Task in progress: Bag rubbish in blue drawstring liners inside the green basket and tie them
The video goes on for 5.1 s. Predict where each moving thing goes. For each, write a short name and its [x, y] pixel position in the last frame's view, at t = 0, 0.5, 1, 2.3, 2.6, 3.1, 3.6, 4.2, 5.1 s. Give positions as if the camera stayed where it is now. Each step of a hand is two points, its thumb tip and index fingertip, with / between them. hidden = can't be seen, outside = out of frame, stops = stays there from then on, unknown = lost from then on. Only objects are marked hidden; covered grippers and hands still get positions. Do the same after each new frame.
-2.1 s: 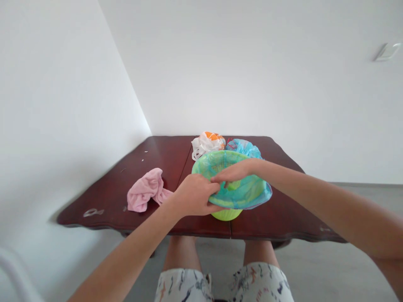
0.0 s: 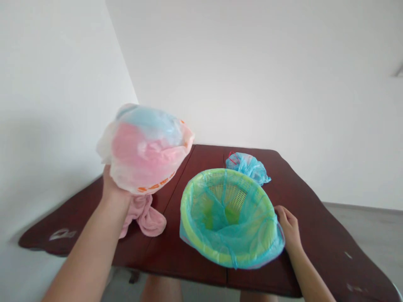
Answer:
white plastic bag of rubbish with orange print: hidden [226, 183] [232, 197] [224, 236] stops
blue drawstring liner: [230, 218] [230, 218] [230, 218] [234, 215] [231, 212] [230, 208] stops
right hand: [278, 206]/[273, 214] [230, 228]/[257, 151] [231, 199]/[237, 164] [289, 257]/[288, 253] [266, 254]/[267, 254] [261, 253]/[262, 255] [255, 262]/[257, 259] [270, 255]/[261, 255] [274, 191]/[267, 187]

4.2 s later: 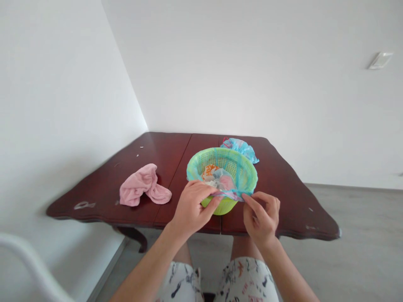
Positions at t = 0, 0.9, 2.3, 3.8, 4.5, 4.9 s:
blue drawstring liner: [222, 177] [223, 177] [221, 169] [222, 181] [222, 192] [222, 199]
left hand: [221, 196]/[220, 198] [196, 186]/[196, 184] [185, 146]/[189, 147] [177, 147]/[177, 164] [231, 192]/[230, 173] [231, 174]/[223, 187]
right hand: [249, 200]/[243, 197] [256, 161]/[252, 160] [257, 153]/[253, 151] [291, 172]/[287, 164] [232, 185]/[205, 189] [240, 172]/[231, 159]

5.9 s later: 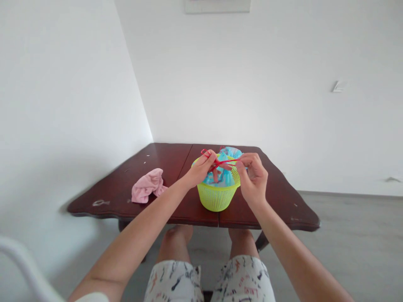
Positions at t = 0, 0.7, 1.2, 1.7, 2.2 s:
left hand: [218, 153]/[215, 161] [224, 161]/[220, 167] [216, 154]/[216, 165] [220, 157]/[229, 157] [201, 152]/[208, 164]
right hand: [238, 162]/[238, 170] [232, 171]/[226, 167] [216, 183]/[212, 181] [226, 155]/[218, 156] [244, 156]/[239, 158]

